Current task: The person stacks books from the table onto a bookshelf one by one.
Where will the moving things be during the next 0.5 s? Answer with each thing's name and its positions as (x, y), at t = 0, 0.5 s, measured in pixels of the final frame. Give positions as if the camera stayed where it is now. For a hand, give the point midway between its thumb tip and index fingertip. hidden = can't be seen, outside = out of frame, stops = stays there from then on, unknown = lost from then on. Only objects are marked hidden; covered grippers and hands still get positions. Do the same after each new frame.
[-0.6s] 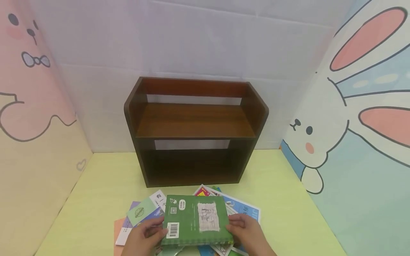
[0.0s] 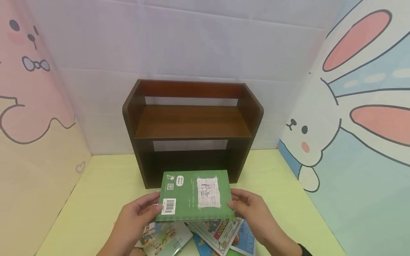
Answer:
dark green hardcover book: (195, 195) (193, 164)
left hand: (161, 200) (156, 168)
right hand: (227, 195) (228, 166)

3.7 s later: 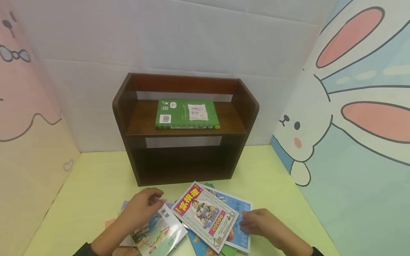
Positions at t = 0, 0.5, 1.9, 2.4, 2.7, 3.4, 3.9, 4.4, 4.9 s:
white cartoon book with red and yellow title: (205, 216) (202, 213) (196, 199) (189, 176) (188, 164) (188, 153) (187, 161) stops
left hand: (164, 198) (181, 195) (169, 192) (163, 175) (163, 164) (164, 154) (165, 163) (167, 167) (168, 167)
right hand: (242, 217) (237, 213) (223, 196) (213, 169) (210, 157) (209, 147) (207, 156) stops

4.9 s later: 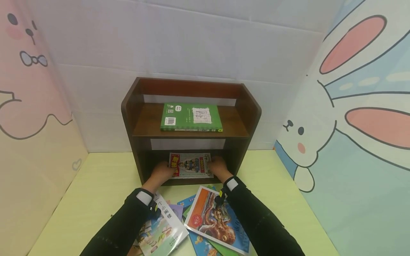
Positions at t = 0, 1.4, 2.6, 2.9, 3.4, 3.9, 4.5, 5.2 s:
blue and orange octopus book: (217, 220) (217, 220) (228, 218) (231, 215) (230, 210) (218, 208) (200, 204) (192, 186)
left hand: (172, 169) (186, 196) (198, 203) (200, 203) (197, 199) (186, 200) (168, 201) (163, 186)
right hand: (209, 161) (257, 203) (250, 226) (254, 221) (253, 214) (244, 208) (227, 203) (220, 182)

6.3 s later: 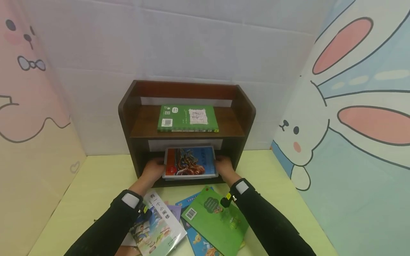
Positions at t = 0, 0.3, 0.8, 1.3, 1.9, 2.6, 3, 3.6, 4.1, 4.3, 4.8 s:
bright green paperback book: (216, 221) (216, 221) (216, 221) (216, 221) (216, 221) (216, 221) (216, 221) (216, 221) (226, 213) (227, 214) (230, 206)
left hand: (164, 163) (164, 162) (164, 166) (165, 167) (165, 169) (182, 191) (187, 199) (194, 199) (194, 202) (193, 202) (195, 196)
right hand: (214, 159) (213, 157) (211, 163) (210, 165) (210, 167) (245, 201) (255, 224) (245, 225) (245, 225) (245, 224) (249, 212)

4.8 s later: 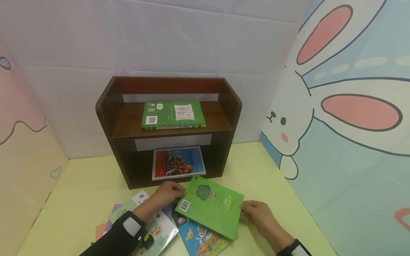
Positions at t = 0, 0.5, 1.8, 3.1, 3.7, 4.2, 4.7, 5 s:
bright green paperback book: (210, 206) (195, 201) (179, 164) stops
left hand: (185, 193) (167, 196) (151, 167) (154, 165) (156, 166) (154, 164) (151, 175) (143, 192)
right hand: (240, 206) (225, 192) (202, 155) (200, 152) (198, 153) (200, 154) (197, 164) (193, 188)

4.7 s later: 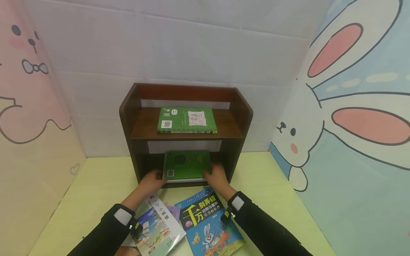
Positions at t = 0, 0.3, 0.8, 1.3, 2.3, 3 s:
pale green and white illustrated book: (154, 227) (154, 227) (154, 227) (158, 228) (177, 212) (188, 162)
left hand: (162, 177) (154, 192) (135, 202) (139, 212) (148, 205) (153, 160)
right hand: (207, 168) (201, 191) (196, 235) (185, 237) (208, 202) (220, 157)

